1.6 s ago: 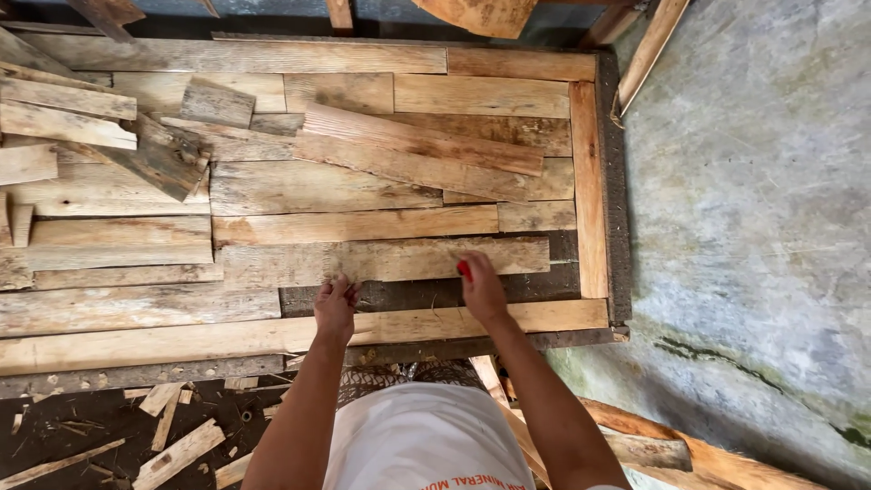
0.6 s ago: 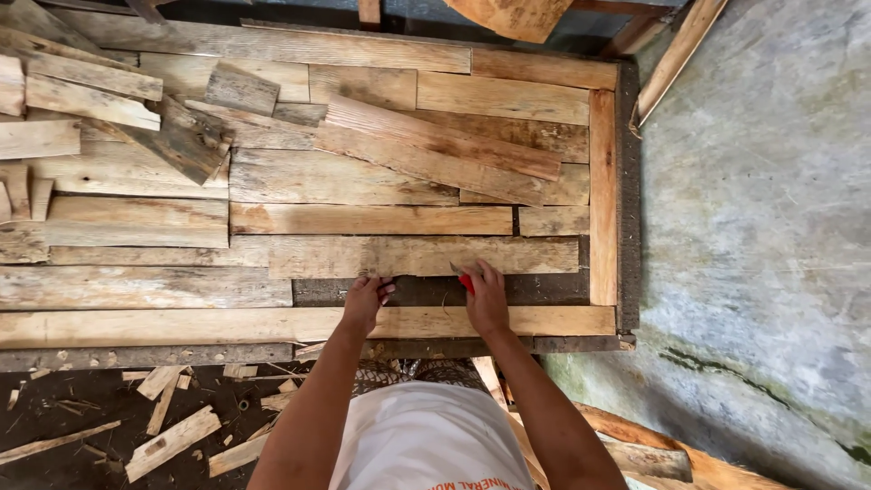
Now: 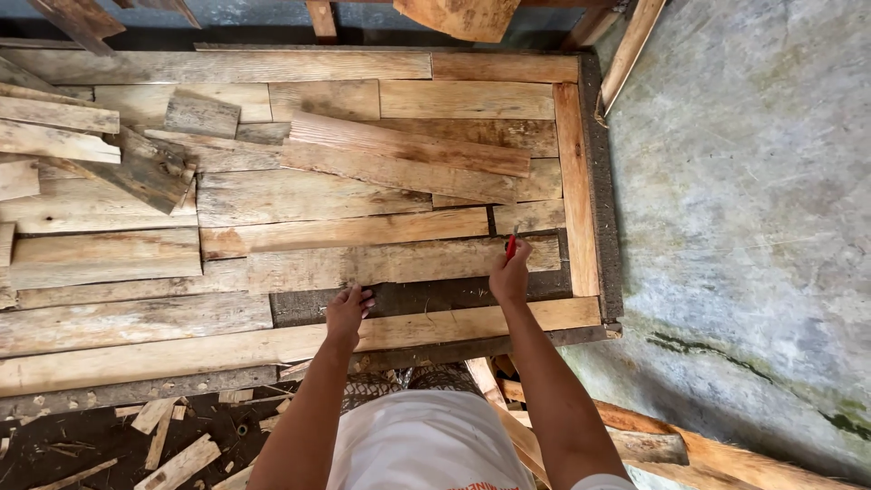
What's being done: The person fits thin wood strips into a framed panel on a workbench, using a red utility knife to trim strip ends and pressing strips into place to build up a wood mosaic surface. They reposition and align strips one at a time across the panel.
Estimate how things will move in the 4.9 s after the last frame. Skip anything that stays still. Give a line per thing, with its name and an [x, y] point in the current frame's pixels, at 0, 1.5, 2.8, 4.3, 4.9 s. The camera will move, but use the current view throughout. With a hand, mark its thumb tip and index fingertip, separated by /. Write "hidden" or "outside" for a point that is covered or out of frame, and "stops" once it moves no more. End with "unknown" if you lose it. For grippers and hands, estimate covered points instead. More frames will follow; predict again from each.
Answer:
red utility knife: [510, 248] [506, 262] [509, 269] [511, 266] [515, 265]
left hand: [357, 285]/[364, 289] [362, 286]/[366, 294] [368, 287]/[374, 288] [340, 285]/[333, 289] [332, 299]/[323, 253]
right hand: [502, 252]/[518, 240] [499, 263]/[509, 252] [500, 270]/[507, 262] [504, 269]/[514, 260] [507, 267]/[517, 260]

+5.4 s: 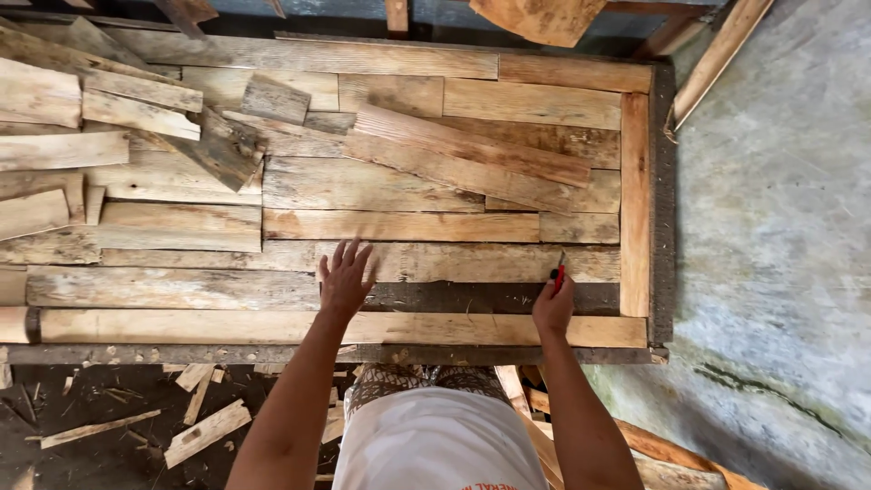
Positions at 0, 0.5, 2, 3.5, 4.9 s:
red utility knife: [558, 278] [563, 275] [370, 261] stops
left hand: [376, 275]/[369, 244] [360, 267]/[362, 249] [359, 278]/[362, 248] stops
right hand: [550, 277]/[561, 271] [554, 278]/[565, 269] [370, 281]/[377, 249] stops

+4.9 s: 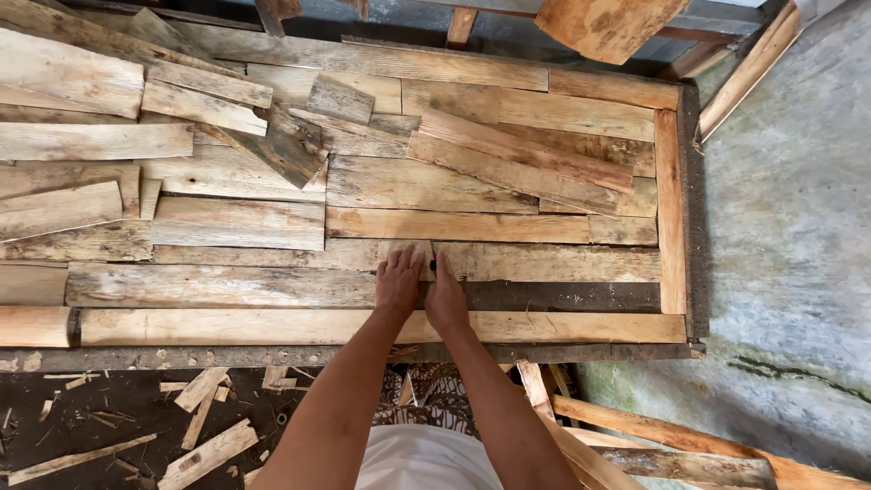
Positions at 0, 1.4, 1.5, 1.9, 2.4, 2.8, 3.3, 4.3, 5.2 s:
red utility knife: [434, 264] [441, 270] [439, 266] [435, 262] [434, 268] [437, 295] [437, 265] [452, 251] [451, 252]
left hand: [417, 282]/[420, 251] [413, 283]/[421, 253] [412, 282]/[421, 252] [421, 283]/[421, 252] [417, 286]/[421, 252] [415, 280]/[421, 252] [411, 282]/[419, 254] [408, 275]/[393, 248] [405, 247]/[402, 239]
right hand: [432, 281]/[442, 249] [439, 290]/[448, 257] [437, 284]/[446, 252] [434, 277]/[442, 247] [432, 286]/[441, 254] [435, 318]/[444, 281] [437, 285]/[445, 252] [448, 264]/[453, 251] [448, 266]/[453, 250]

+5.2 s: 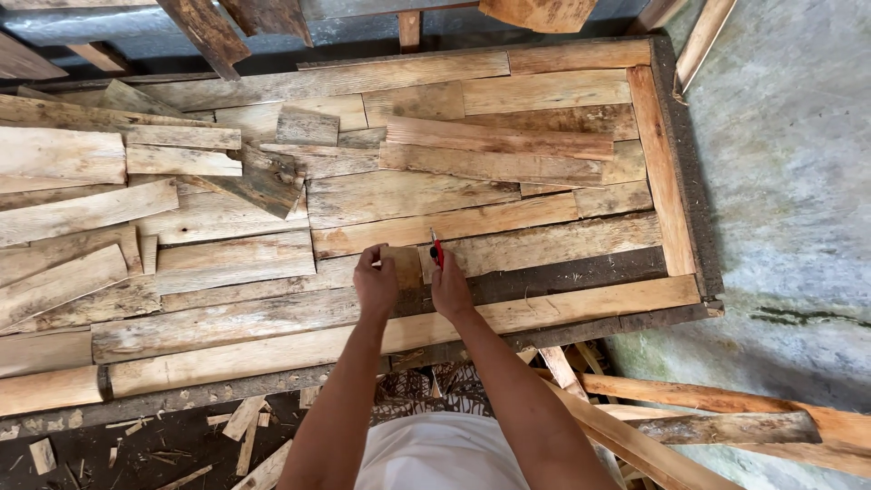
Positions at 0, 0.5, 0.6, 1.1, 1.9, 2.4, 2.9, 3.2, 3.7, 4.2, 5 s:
red utility knife: [437, 252] [451, 253] [466, 260] [547, 265] [538, 270] [538, 267] [540, 267] [541, 256] [532, 257] [531, 259] [536, 264]
small square wood offcut: [400, 267] [412, 374] [404, 377] hidden hidden hidden hidden hidden hidden hidden hidden
left hand: [386, 255]/[383, 247] [421, 314]/[417, 317] [422, 304]/[418, 301] [446, 304]/[430, 281] [444, 299]/[424, 279] [449, 304]/[440, 289] [451, 305]/[441, 286] [441, 297]/[426, 271] [417, 288]/[410, 267] [428, 282]/[428, 258] [431, 262]/[430, 263]
right hand: [436, 266]/[439, 249] [449, 264]/[449, 250] [463, 270]/[463, 255] [544, 277]/[547, 264] [546, 284]/[544, 265] [543, 282]/[543, 265] [546, 281]/[547, 264] [546, 268]/[545, 252] [536, 267]/[532, 251] [538, 273]/[537, 255] [544, 273]/[540, 258]

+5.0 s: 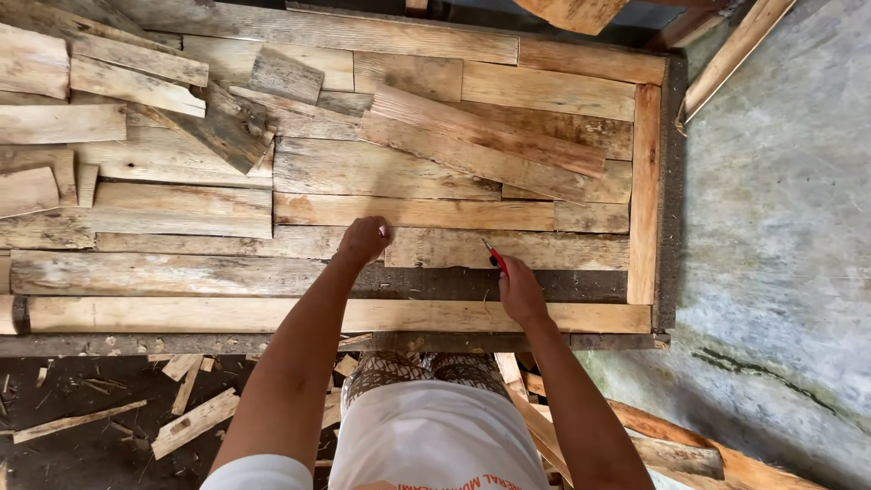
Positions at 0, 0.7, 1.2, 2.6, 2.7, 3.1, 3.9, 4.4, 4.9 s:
red utility knife: [497, 260] [500, 264] [411, 260] [399, 256] [398, 257] [401, 257] [430, 263] [468, 246] [482, 243]
left hand: [390, 238]/[389, 238] [388, 234]/[388, 237] [385, 239]/[387, 241] [384, 249]/[384, 231] [383, 248]/[383, 231] [385, 251]/[384, 230] [382, 241]/[383, 231] [385, 251]/[384, 249] [397, 274]/[394, 269]
right hand: [502, 272]/[502, 255] [501, 274]/[499, 254] [420, 266]/[413, 252] [411, 261]/[403, 253] [412, 262]/[403, 253] [413, 262]/[405, 253] [445, 267]/[437, 259] [472, 253]/[469, 237] [485, 253]/[485, 237]

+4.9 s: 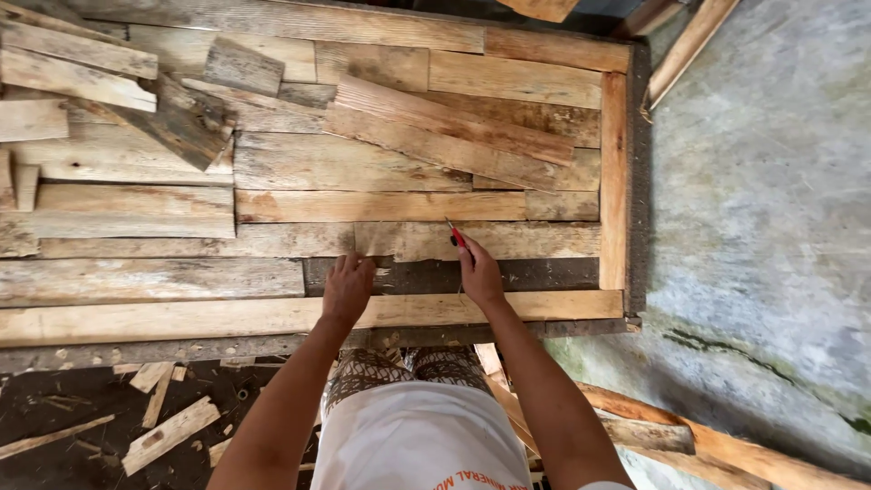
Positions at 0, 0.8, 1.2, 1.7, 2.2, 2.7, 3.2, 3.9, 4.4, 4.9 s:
red utility knife: [457, 237] [477, 244] [453, 259] [410, 256] [431, 255] [419, 281] [408, 257] [402, 255] [408, 255] [426, 255]
thin wood sliver: [374, 271] [376, 283] stops
left hand: [373, 272]/[370, 268] [387, 262]/[399, 241] [397, 234]/[396, 239] [391, 237]/[392, 239] [367, 209]/[366, 209] [398, 247]/[395, 243] [399, 246]/[388, 239] [392, 246]/[387, 239] [392, 248]/[387, 241] [391, 240]/[389, 241]
right hand: [460, 247]/[461, 231] [480, 253]/[480, 236] [458, 264]/[453, 247] [419, 261]/[415, 253] [440, 262]/[433, 250] [428, 287]/[425, 273] [418, 263]/[416, 254] [413, 258]/[411, 251] [417, 257]/[415, 251] [437, 258]/[431, 251]

